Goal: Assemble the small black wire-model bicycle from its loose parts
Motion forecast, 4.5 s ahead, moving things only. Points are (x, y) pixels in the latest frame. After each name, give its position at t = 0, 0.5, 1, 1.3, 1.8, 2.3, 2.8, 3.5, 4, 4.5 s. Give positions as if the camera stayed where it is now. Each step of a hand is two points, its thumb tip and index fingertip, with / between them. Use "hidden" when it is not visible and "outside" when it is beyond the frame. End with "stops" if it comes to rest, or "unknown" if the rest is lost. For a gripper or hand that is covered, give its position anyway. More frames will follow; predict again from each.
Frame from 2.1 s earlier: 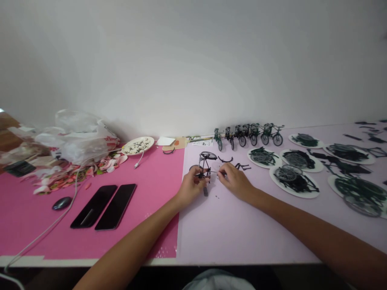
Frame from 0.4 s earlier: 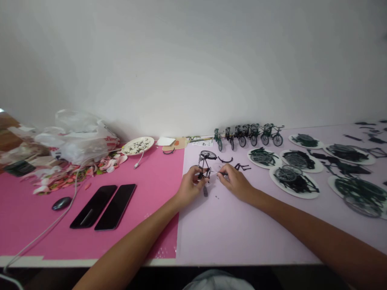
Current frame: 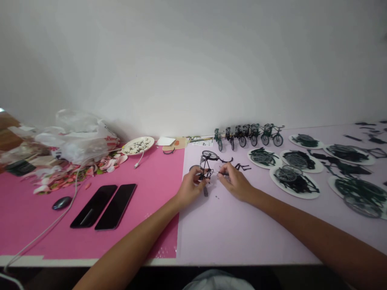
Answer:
small thin screwdriver: (220, 173) (220, 173) (220, 173) (220, 174) (220, 174) (223, 173) (223, 175) (223, 178) (233, 164) (229, 162)
right hand: (219, 175)/(221, 174) (219, 175)/(222, 176) (219, 174)/(222, 176) (218, 176)/(220, 175) (219, 177)/(221, 177) (219, 173)/(224, 179) (218, 175)/(218, 177) (217, 176)/(217, 180) (228, 165)/(228, 173) (221, 171)/(227, 169)

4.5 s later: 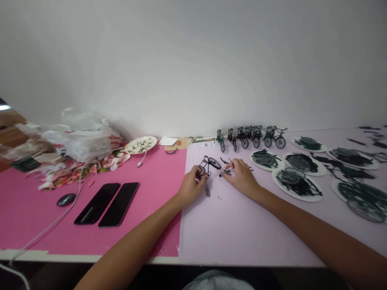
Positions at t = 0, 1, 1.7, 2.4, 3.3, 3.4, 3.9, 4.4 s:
left hand: (206, 175)/(202, 177) (206, 174)/(201, 175) (210, 174)/(203, 176) (214, 178)/(213, 174) (215, 180)/(215, 178) (215, 180)/(215, 177) (217, 181)/(218, 178) (215, 178)/(214, 173)
right hand: (224, 172)/(229, 170) (221, 172)/(225, 171) (217, 179)/(223, 176) (215, 182)/(221, 179) (216, 181)/(231, 180) (216, 181)/(232, 180) (216, 179)/(235, 181) (218, 174)/(218, 175)

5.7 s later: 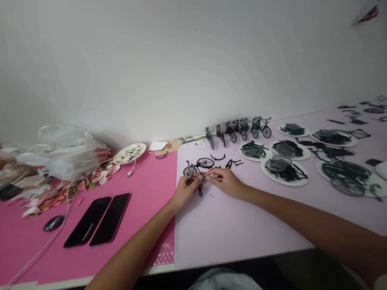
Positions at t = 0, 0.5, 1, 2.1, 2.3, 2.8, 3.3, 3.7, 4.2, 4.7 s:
partly assembled black model bicycle: (197, 170) (197, 169) (196, 169) (196, 168) (196, 168) (196, 168) (197, 169) (195, 168) (190, 166) (189, 166)
small thin screwdriver: (213, 176) (213, 177) (213, 175) (216, 172) (214, 175) (213, 175) (214, 177) (221, 167) (219, 162) hidden
left hand: (204, 174)/(205, 179) (204, 175)/(204, 177) (204, 174)/(204, 175) (202, 173)/(203, 172) (203, 174)/(204, 175) (202, 173)/(203, 173) (203, 175)/(203, 177) (201, 173)/(202, 175) (195, 169)/(196, 171) (194, 169)/(195, 170)
right hand: (206, 178)/(204, 178) (206, 178)/(206, 178) (206, 178)/(209, 182) (209, 173)/(208, 176) (207, 177)/(206, 177) (206, 177)/(209, 180) (205, 180)/(211, 183) (210, 172)/(219, 174) (216, 169)/(221, 170) (221, 164)/(217, 165)

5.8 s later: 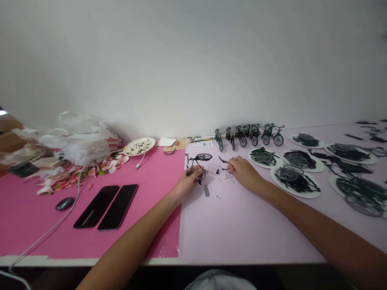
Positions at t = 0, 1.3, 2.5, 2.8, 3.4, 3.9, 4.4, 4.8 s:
small gray grille piece: (207, 191) (207, 191) (207, 191) (207, 191) (207, 191) (216, 182) stops
right hand: (232, 168)/(231, 173) (224, 172)/(225, 175) (244, 156)/(243, 159) (233, 162)/(233, 166) (209, 197)/(212, 194) (221, 172)/(228, 175) (241, 154)/(246, 156) (235, 162)/(237, 163)

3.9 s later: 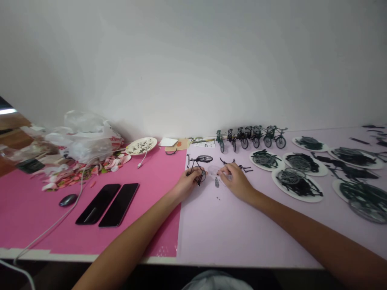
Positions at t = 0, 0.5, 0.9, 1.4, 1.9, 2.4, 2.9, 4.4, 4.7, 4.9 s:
partly assembled black model bicycle: (198, 167) (198, 167) (198, 167) (198, 167) (199, 167) (198, 167) (198, 167) hidden hidden (205, 171)
black teardrop chain guard: (238, 170) (238, 170) (238, 170) (238, 170) (238, 170) (238, 170) (237, 168) (208, 181) stops
right hand: (222, 173)/(229, 177) (242, 156)/(248, 158) (236, 163)/(238, 165) (246, 163)/(241, 162) (249, 164)/(244, 162) (246, 168)/(243, 169) (235, 168)/(239, 168) (215, 180)/(230, 180) stops

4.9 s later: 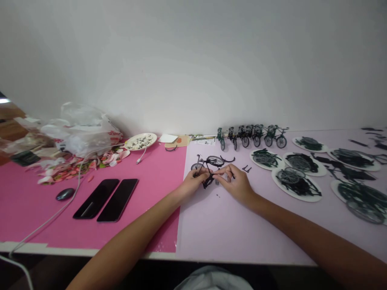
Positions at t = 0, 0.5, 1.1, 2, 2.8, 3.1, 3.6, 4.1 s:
left hand: (212, 174)/(210, 174) (212, 174)/(209, 176) (216, 184)/(213, 175) (215, 184)/(214, 177) (214, 180)/(213, 173) (213, 181)/(212, 174) (216, 183)/(211, 177) (217, 184)/(212, 175)

